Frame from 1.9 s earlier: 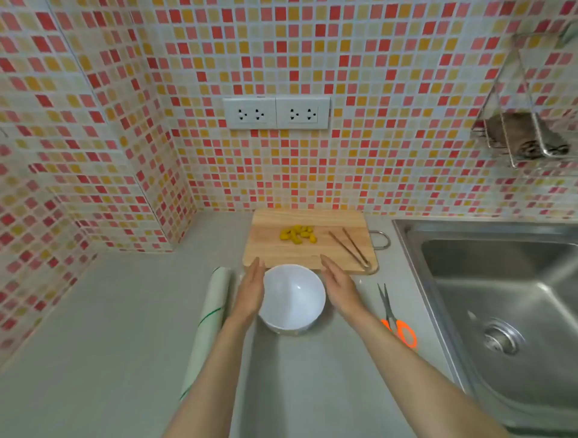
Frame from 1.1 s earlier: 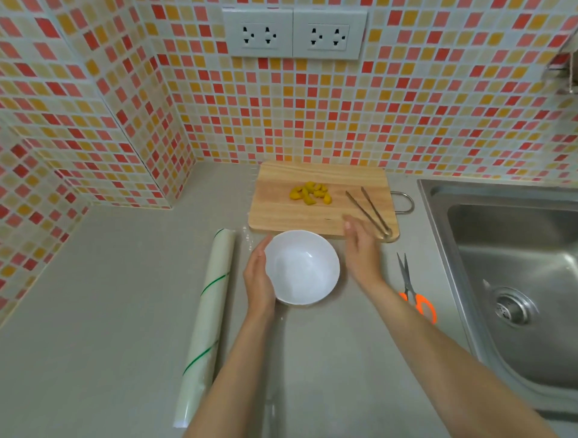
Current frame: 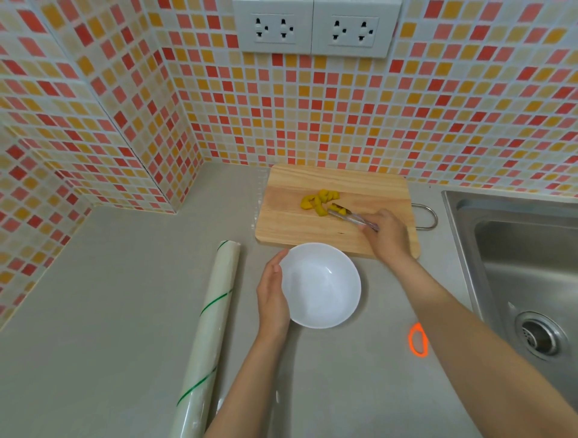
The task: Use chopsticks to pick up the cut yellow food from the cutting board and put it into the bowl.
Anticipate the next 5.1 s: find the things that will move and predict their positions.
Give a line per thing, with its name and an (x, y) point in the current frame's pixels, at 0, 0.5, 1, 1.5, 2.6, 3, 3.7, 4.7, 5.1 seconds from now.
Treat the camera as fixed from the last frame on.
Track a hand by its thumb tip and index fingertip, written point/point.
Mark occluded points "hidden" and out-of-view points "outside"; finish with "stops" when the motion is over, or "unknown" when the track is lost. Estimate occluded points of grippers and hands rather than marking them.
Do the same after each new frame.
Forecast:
metal tongs: (354, 218) (355, 250) (335, 214) (345, 232) (324, 208) (334, 233) (353, 209) (346, 272) (350, 219)
yellow food pieces: (339, 210) (321, 293) stops
yellow food pieces: (320, 209) (320, 209) (320, 209) (320, 217) (311, 277) (311, 277) (311, 277) (311, 277) hidden
yellow food pieces: (307, 204) (307, 204) (307, 204) (307, 204) (306, 200) (308, 221) (304, 304) stops
yellow food pieces: (332, 195) (332, 195) (332, 195) (332, 195) (332, 195) (332, 195) (332, 195) (320, 261) (319, 276)
left hand: (278, 263)/(290, 252) (279, 264)/(291, 254) (283, 265)/(291, 255) (283, 265)/(291, 255) (278, 267)/(290, 255) (275, 268)/(291, 256) (264, 266)/(291, 255) stops
right hand: (362, 225)/(359, 213) (362, 261)/(354, 237) (338, 222)/(338, 210) (352, 240)/(346, 226) (328, 213)/(333, 208) (340, 240)/(335, 228) (357, 218)/(359, 206) (352, 279)/(344, 261) (352, 229)/(349, 218)

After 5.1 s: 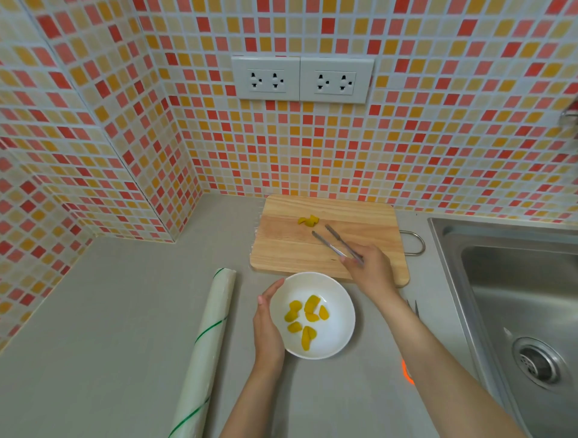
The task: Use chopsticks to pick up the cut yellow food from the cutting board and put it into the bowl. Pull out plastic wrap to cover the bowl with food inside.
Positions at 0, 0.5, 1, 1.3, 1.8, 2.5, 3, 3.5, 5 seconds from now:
metal tongs: (340, 246) (326, 229) (333, 256) (337, 302) (325, 233) (327, 245) (344, 323) (352, 251) (356, 257)
green-striped plastic wrap roll: (205, 357) (205, 357) (205, 357) (205, 357) (205, 357) (205, 357) (205, 357) (205, 357) (197, 342)
yellow food pieces: (312, 220) (312, 220) (311, 242) (303, 315) (303, 315) (303, 315) hidden hidden hidden
small yellow food piece: (303, 220) (303, 220) (303, 220) (303, 220) (303, 220) (304, 229) (321, 346) stops
left hand: (260, 293)/(285, 281) (262, 294)/(285, 283) (261, 294)/(285, 283) (262, 294)/(285, 283) (262, 294)/(285, 283) (263, 293)/(286, 283) (262, 294)/(284, 283) (263, 292)/(277, 274) (193, 321)/(184, 292)
right hand: (342, 255)/(340, 245) (330, 235)/(329, 231) (340, 264)/(335, 250) (346, 314)/(339, 290) (328, 241)/(329, 235) (333, 251)/(329, 240) (353, 338)/(348, 309) (357, 262)/(360, 253) (213, 313)/(209, 317)

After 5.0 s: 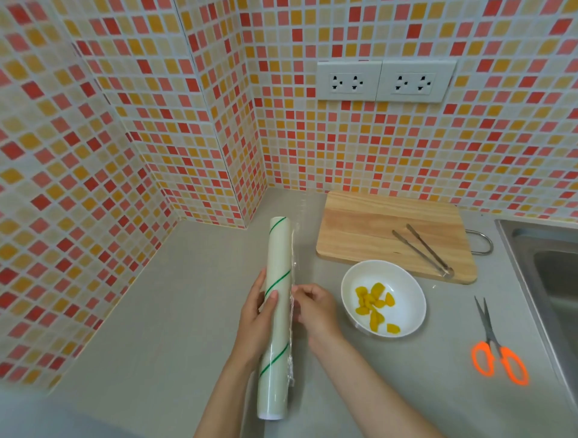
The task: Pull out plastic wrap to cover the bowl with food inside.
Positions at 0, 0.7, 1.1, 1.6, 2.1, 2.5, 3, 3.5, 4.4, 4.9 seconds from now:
green-striped plastic wrap roll: (277, 312) (309, 304) (326, 297) (324, 291) (325, 293) (321, 284) (318, 299) stops
clear plastic wrap sheet: hidden (336, 323) (350, 322) (365, 302) (386, 309) (385, 295) (377, 309) (376, 310) (377, 308) (380, 307)
left hand: (277, 293)/(268, 267) (337, 295)/(335, 283) (340, 264)/(350, 279) (352, 272)/(348, 267) (350, 261)/(346, 246) (347, 257)/(338, 220) (336, 266)/(332, 242) (340, 270)/(338, 246) stops
right hand: (293, 288)/(291, 290) (351, 263)/(345, 270) (375, 254)/(372, 261) (406, 246)/(400, 248) (443, 257)/(436, 263) (458, 266)/(450, 270) (435, 291)/(427, 295) (427, 285)/(426, 287) (426, 262)/(391, 262) (482, 295)/(473, 276)

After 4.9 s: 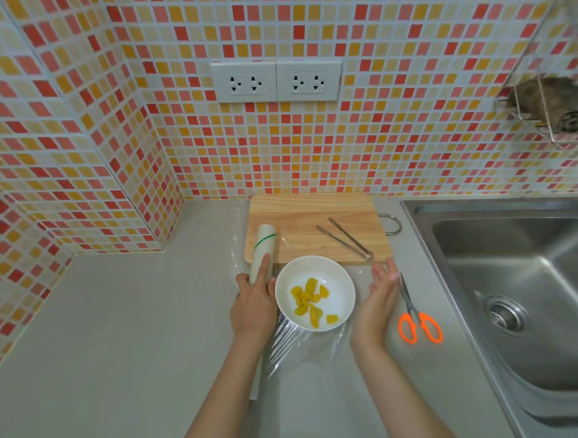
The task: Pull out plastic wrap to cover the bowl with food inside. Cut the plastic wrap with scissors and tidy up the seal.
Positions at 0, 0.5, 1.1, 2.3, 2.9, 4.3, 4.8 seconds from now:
white bowl: (315, 294) (315, 293) (312, 292) (293, 300) stops
green-striped plastic wrap roll: (259, 308) (258, 308) (250, 309) (239, 318) (237, 315) (233, 315) (227, 314)
orange-handled scissors: (414, 312) (414, 312) (414, 312) (411, 311) outside (258, 371) (251, 355)
clear plastic wrap sheet: (314, 304) (310, 303) (305, 301) (276, 313) stops
left hand: (271, 275)/(265, 253) (271, 275)/(265, 252) (259, 291)/(237, 260) (235, 287)/(227, 272) (232, 287)/(226, 274) (226, 288)/(224, 274) (221, 285)/(228, 270)
right hand: (396, 272)/(387, 256) (361, 282)/(363, 275) (343, 270)/(330, 261) (413, 325)/(421, 318) outside (234, 368)/(258, 378) (231, 351)/(248, 361)

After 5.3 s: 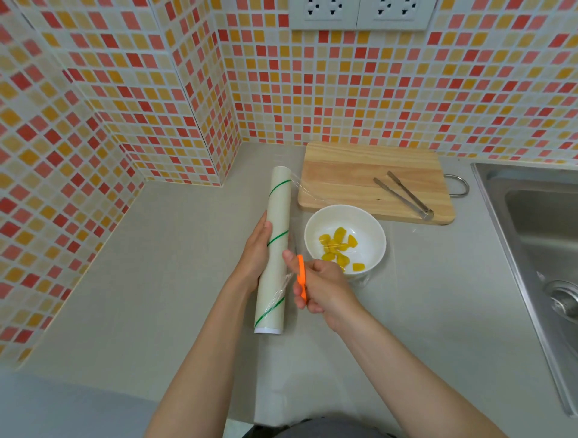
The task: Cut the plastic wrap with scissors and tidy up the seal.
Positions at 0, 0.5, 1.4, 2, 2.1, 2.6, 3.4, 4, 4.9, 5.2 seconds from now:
white bowl: (345, 239) (345, 239) (345, 239) (345, 239) (345, 239) (345, 239) (345, 239) (353, 234) (354, 246) (355, 253)
green-striped plastic wrap roll: (275, 247) (271, 249) (264, 246) (253, 251) (251, 254) (247, 265) (275, 243) stops
orange-handled scissors: (301, 264) (299, 241) (294, 202) (285, 189) (284, 187) (292, 173) (429, 252) (446, 259) stops
clear plastic wrap sheet: (340, 238) (340, 238) (340, 238) (340, 238) (340, 238) (340, 238) (340, 238) (354, 230) (355, 240) (355, 248)
small yellow food piece: (359, 266) (359, 266) (359, 266) (359, 266) (359, 266) (359, 266) (359, 266) (359, 266) (349, 273) (348, 281)
left hand: (270, 222)/(276, 209) (268, 223)/(277, 212) (260, 222)/(268, 207) (252, 227)/(262, 212) (249, 230)/(262, 216) (253, 248)/(239, 223) (302, 220)/(279, 206) (319, 187)/(324, 201) (320, 214)/(315, 203) (322, 228)/(316, 206)
right hand: (281, 253)/(296, 277) (281, 228)/(291, 254) (283, 186)/(292, 214) (282, 172)/(287, 201) (281, 170)/(288, 199) (290, 170)/(288, 198) (430, 279)/(437, 265) (400, 226)/(408, 222) (367, 215)/(373, 219) (364, 226)/(363, 220)

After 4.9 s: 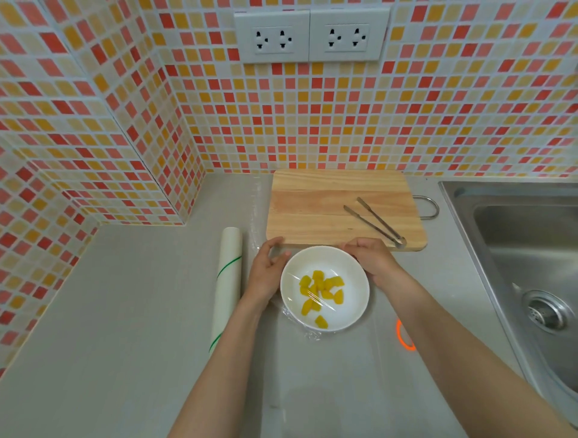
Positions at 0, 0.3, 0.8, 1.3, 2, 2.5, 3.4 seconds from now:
white bowl: (325, 288) (327, 296) (330, 315) (329, 313) (330, 303) (323, 295) (326, 281)
clear plastic wrap sheet: (322, 290) (324, 298) (328, 314) (328, 313) (329, 301) (322, 293) (326, 280)
small yellow food piece: (322, 321) (321, 330) (334, 351) (325, 353) (320, 342) (307, 327) (307, 304)
left hand: (289, 251)/(284, 239) (293, 266)/(285, 241) (273, 257)/(275, 243) (281, 284)/(278, 263) (284, 296)/(283, 279) (258, 291)/(254, 273) (287, 264)/(295, 248)
right hand: (339, 247)/(344, 254) (336, 261)/(334, 255) (343, 251)/(338, 259) (361, 260)/(332, 258) (383, 291)/(369, 274) (379, 289)/(363, 274) (370, 260)/(354, 245)

